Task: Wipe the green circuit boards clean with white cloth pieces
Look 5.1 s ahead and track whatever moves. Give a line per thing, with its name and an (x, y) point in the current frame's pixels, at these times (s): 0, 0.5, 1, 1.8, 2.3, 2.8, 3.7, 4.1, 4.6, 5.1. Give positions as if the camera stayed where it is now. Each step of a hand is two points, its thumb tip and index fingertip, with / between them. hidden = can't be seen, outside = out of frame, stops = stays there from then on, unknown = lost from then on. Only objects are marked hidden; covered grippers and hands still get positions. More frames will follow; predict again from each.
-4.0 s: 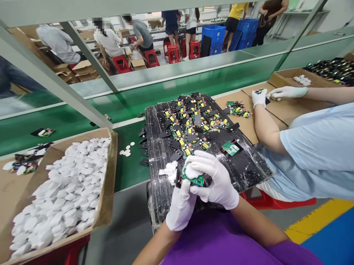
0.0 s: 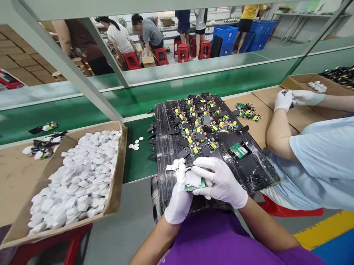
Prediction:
green circuit board with black plug: (194, 181) (195, 184) (197, 181) (159, 183) (168, 176) (168, 178) (175, 182) (174, 176) (177, 159) (174, 158)
white cloth piece: (192, 179) (195, 183) (198, 183) (178, 173) (168, 168) (168, 170) hidden hidden hidden (171, 148)
white cloth piece: hidden hidden hidden hidden hidden hidden hidden hidden (204, 161) (198, 170)
right hand: (192, 195)/(190, 171) (196, 195)/(194, 182) (192, 197)/(191, 173) (189, 173)/(182, 167) (181, 168)/(184, 168) (184, 171)/(183, 169) (188, 168)/(189, 169) (195, 171)/(194, 167) (199, 160)/(195, 151) (194, 177)/(190, 165)

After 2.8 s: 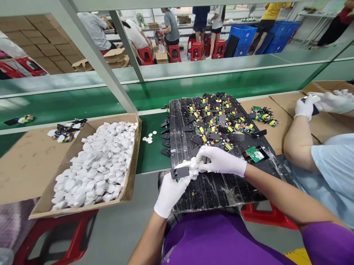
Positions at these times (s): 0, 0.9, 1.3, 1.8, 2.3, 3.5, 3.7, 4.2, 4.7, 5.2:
green circuit board with black plug: (181, 172) (188, 176) (189, 171) (193, 154) (193, 152) (199, 165) (197, 162) (199, 166) (197, 165) (195, 165)
white cloth piece: (183, 164) hidden hidden hidden (191, 142) (199, 154) hidden hidden hidden hidden
white cloth piece: hidden hidden hidden (220, 159) (218, 166) (221, 160) (210, 171) hidden hidden hidden
left hand: (193, 172)/(192, 164) (197, 174)/(200, 172) (197, 168)/(198, 160) (201, 153)/(199, 146) (203, 160)/(200, 145) (199, 167)/(204, 159) (206, 170)/(205, 158) (210, 178)/(196, 163) (209, 174)/(202, 164) (204, 170)/(207, 174)
right hand: (197, 167)/(196, 165) (203, 164)/(202, 165) (209, 168)/(207, 164) (216, 157)/(211, 148) (212, 173)/(211, 161) (214, 166)/(215, 149) (206, 178)/(209, 159) (207, 173)/(207, 168) (214, 171)/(206, 168) (205, 178)/(202, 166)

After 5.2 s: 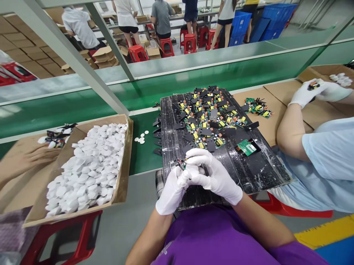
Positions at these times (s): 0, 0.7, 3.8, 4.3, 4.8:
green circuit board with black plug: (182, 166) (192, 172) (193, 175) (194, 174) (185, 159)
white cloth piece: hidden (191, 174) (193, 178) (194, 178) (186, 166)
left hand: (190, 170)/(196, 173) (185, 169)/(192, 186) (192, 168)/(199, 171) (188, 167)/(205, 169) (187, 158)/(193, 158)
right hand: (191, 178)/(189, 166) (183, 187)/(184, 159) (190, 185)/(191, 165) (190, 187)/(192, 164) (190, 180)/(187, 178)

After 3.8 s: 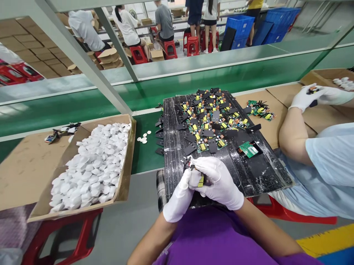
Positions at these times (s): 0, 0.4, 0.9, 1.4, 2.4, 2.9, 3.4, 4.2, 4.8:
green circuit board with black plug: (195, 174) (196, 174) (188, 159) (179, 156) (168, 163) (167, 157) (178, 161) (201, 178) (202, 180)
white cloth piece: hidden hidden (186, 154) (175, 152) hidden hidden hidden hidden hidden
white cloth piece: (195, 177) (196, 177) (188, 166) (185, 165) (185, 168) hidden hidden (200, 182) (201, 183)
left hand: (194, 168)/(201, 171) (191, 166)/(207, 169) (190, 158)/(195, 158) (187, 157)/(192, 159) (184, 158)/(171, 151) (179, 154)/(183, 156) unknown
right hand: (191, 185)/(194, 165) (191, 187)/(194, 163) (192, 179)/(189, 177) (188, 179)/(191, 173) (189, 180)/(184, 178) (184, 196)/(175, 193) (189, 177)/(187, 162) (197, 193)/(196, 169) (195, 199)/(194, 172)

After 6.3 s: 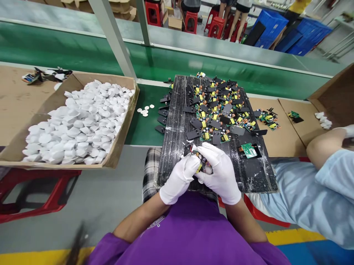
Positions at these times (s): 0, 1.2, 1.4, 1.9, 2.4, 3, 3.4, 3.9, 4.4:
green circuit board with black plug: (201, 162) (190, 160) (208, 127) hidden hidden (167, 58) stops
green circuit board with black plug: (170, 82) (170, 82) (170, 82) (170, 82) (170, 82) (161, 89) (146, 80) (171, 130) (175, 142)
white cloth piece: hidden (200, 161) (212, 130) hidden hidden hidden hidden hidden hidden
right hand: (194, 168)/(198, 147) (194, 167)/(198, 142) (202, 139)/(205, 114) (191, 69)/(195, 67) (176, 75)/(178, 71) (161, 90)/(163, 88) (147, 81)/(151, 82) (181, 128)/(177, 123) (200, 150)/(196, 147)

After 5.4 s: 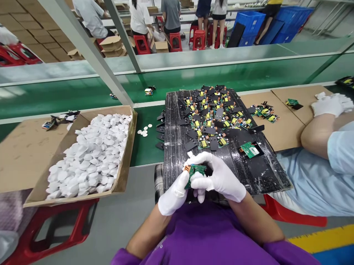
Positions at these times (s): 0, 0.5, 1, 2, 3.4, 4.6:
green circuit board with black plug: (196, 174) (193, 177) (192, 170) (198, 168) (197, 170) (202, 165)
white cloth piece: (201, 194) (201, 195) (199, 184) (197, 165) (195, 171) hidden
left hand: (186, 171)/(196, 192) (190, 169)/(206, 189) (190, 164)/(199, 164) (186, 169)/(197, 156) (189, 161)/(197, 155) (188, 159)/(195, 155)
right hand: (189, 185)/(190, 167) (190, 171)/(194, 167) (192, 182)/(187, 167) (195, 179)/(198, 159) (188, 181)/(187, 152) (188, 172)/(184, 159)

